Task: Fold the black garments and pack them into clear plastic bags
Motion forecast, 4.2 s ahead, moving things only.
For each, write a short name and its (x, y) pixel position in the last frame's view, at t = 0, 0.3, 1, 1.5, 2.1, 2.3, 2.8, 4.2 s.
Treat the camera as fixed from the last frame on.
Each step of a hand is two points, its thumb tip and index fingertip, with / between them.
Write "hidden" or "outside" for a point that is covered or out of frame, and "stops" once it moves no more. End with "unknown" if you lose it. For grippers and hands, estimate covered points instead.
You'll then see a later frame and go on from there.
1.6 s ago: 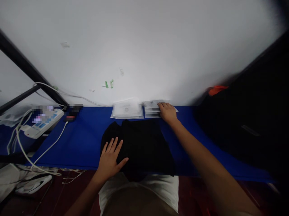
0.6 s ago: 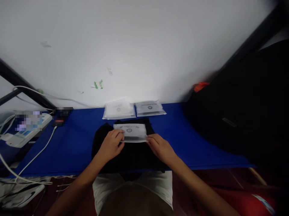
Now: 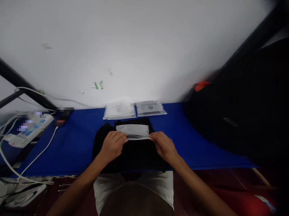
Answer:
frosted plastic zip bag: (134, 132) (134, 132) (134, 133) (134, 133) (128, 128) (119, 106) stops
black garment: hidden hidden hidden (128, 141) (162, 140) (160, 141) (144, 142) (123, 143)
left hand: (125, 140)/(128, 139) (113, 141)/(115, 139) (125, 134)/(128, 132) (123, 137)/(130, 134) (120, 133)/(122, 133) (106, 112)/(108, 110) (123, 120)/(122, 114) (94, 143)/(91, 135)
right hand: (154, 139)/(147, 139) (155, 136)/(151, 136) (134, 143)/(126, 134) (134, 154)/(127, 148) (164, 141)/(162, 135) (160, 141)/(158, 135) (159, 152)/(145, 144) (161, 144)/(148, 140)

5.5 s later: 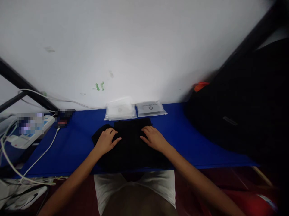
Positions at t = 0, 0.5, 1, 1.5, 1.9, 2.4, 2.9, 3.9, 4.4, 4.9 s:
frosted plastic zip bag: (151, 109) (151, 109) (151, 109) (151, 109) (151, 109) (150, 107) (125, 129) (124, 133) (125, 132) (131, 129)
black garment: (130, 138) (129, 149) (128, 150) (129, 148) (129, 152) stops
left hand: (120, 138)/(118, 134) (116, 163)/(116, 165) (114, 151)/(106, 138) (128, 153)/(121, 136) unknown
right hand: (142, 137)/(140, 132) (153, 162)/(153, 160) (133, 152)/(134, 139) (137, 155)/(138, 141) (150, 139)/(147, 130) (156, 112)/(152, 106) (133, 133)/(127, 127) (145, 143)/(139, 142) (146, 138)/(139, 140) (154, 129)/(150, 131)

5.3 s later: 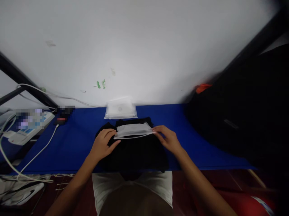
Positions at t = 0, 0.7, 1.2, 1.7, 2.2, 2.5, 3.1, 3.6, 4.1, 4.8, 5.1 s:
frosted plastic zip bag: (134, 131) (135, 133) (134, 130) (133, 131) (132, 127) (123, 109) (122, 109) stops
black garment: hidden hidden hidden (128, 141) (157, 137) (164, 138) (142, 142) (138, 143) (138, 146) (130, 142) (126, 141)
left hand: (118, 139)/(117, 134) (126, 138)/(127, 137) (126, 135)/(128, 135) (120, 135)/(126, 135) (123, 135)/(129, 135) (107, 111)/(109, 109) (119, 118)/(121, 116) (111, 139)/(112, 139) (142, 159)/(142, 130) (111, 145)/(107, 128) (97, 142)/(95, 129)
right hand: (155, 133)/(153, 133) (157, 140)/(147, 137) (135, 144)/(127, 135) (135, 158)/(126, 153) (160, 141)/(156, 133) (163, 139)/(161, 133) (157, 153)/(142, 142) (159, 154)/(144, 145) (146, 149)/(137, 144) (158, 144)/(147, 142) (164, 145)/(152, 141)

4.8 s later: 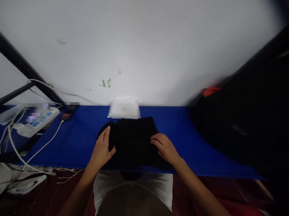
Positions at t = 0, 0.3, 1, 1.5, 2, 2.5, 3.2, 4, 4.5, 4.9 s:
black garment: (132, 142) (129, 140) (133, 140) (133, 132) (131, 136) (131, 138) (132, 145) (133, 147) (135, 142) (136, 141)
left hand: (113, 144)/(110, 127) (100, 140)/(98, 127) (125, 148)/(125, 139) (120, 121)/(119, 122) (127, 143)/(132, 138) (123, 134)/(121, 131) (123, 162)/(123, 156) (127, 155)/(124, 139) (124, 130)/(120, 123) (137, 139)/(134, 125)
right hand: (161, 146)/(150, 143) (166, 147)/(155, 143) (156, 147)/(150, 141) (152, 123)/(150, 123) (141, 139)/(140, 132) (143, 138)/(144, 138) (152, 161)/(155, 157) (135, 149)/(141, 136) (138, 147)/(144, 134) (139, 145)/(144, 133)

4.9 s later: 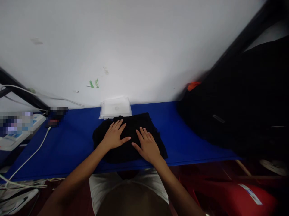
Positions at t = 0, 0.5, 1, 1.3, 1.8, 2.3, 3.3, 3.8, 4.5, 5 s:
left hand: (130, 138)/(126, 124) (129, 135)/(126, 123) (128, 133)/(125, 122) stops
right hand: (132, 143)/(136, 130) (130, 137)/(129, 125) (133, 130)/(137, 120) (136, 127)/(139, 118) stops

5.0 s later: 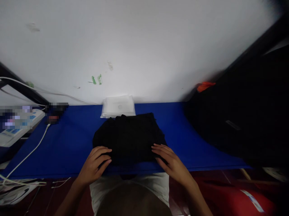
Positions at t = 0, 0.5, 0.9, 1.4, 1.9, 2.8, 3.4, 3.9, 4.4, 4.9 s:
black garment: (130, 140) (132, 136) (131, 128) (132, 133) (128, 133) (129, 136) (126, 135) (136, 136) stops
left hand: (108, 160)/(111, 159) (111, 128)/(111, 128) (122, 121)/(119, 116) (118, 138)/(119, 138) (103, 127)/(103, 125) (107, 142)/(105, 135) (97, 131)/(92, 128) (123, 136)/(123, 129) (104, 131)/(103, 129) (117, 136)/(112, 134)
right hand: (156, 158)/(150, 151) (152, 131)/(150, 130) (146, 120)/(145, 115) (157, 133)/(153, 132) (154, 140)/(152, 138) (155, 139)/(153, 139) (158, 138)/(155, 138) stops

